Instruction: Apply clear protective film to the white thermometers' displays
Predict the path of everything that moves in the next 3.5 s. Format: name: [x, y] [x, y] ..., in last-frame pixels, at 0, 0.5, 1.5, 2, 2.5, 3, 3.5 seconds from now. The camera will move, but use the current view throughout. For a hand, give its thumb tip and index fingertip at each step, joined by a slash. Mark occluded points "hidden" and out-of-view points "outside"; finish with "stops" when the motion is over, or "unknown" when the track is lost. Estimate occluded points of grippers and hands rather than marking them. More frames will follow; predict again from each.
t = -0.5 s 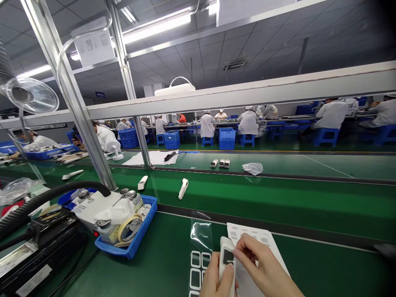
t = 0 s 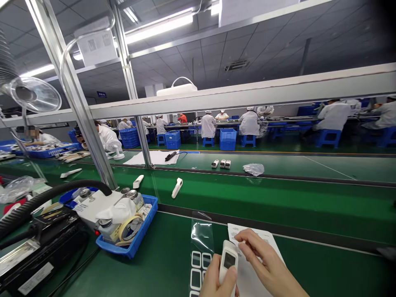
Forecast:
white infrared thermometer: hidden [231, 266] [236, 193] stops
white infrared thermometer: [177, 187] [177, 187] [175, 186] [179, 236] [181, 234] [177, 243] [193, 265]
clear display film with white border: [207, 260] [207, 260] [207, 260] [207, 260] [209, 258] [212, 250] [225, 238]
right hand: [240, 241]/[234, 244] [237, 256]/[229, 248] [208, 246]/[208, 241] [208, 247]/[210, 250] [213, 249]/[213, 260] [219, 242]/[220, 253] [232, 228]/[234, 242]

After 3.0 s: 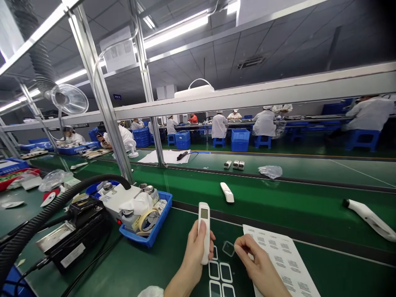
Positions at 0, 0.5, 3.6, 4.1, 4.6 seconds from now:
white infrared thermometer: [204, 232] [226, 248] hidden hidden [227, 269]
clear display film with white border: [228, 248] [243, 237] hidden hidden [234, 246]
left hand: [205, 220]/[210, 230] [219, 234]/[232, 253] unknown
right hand: [236, 241]/[236, 252] [250, 228]/[252, 242] unknown

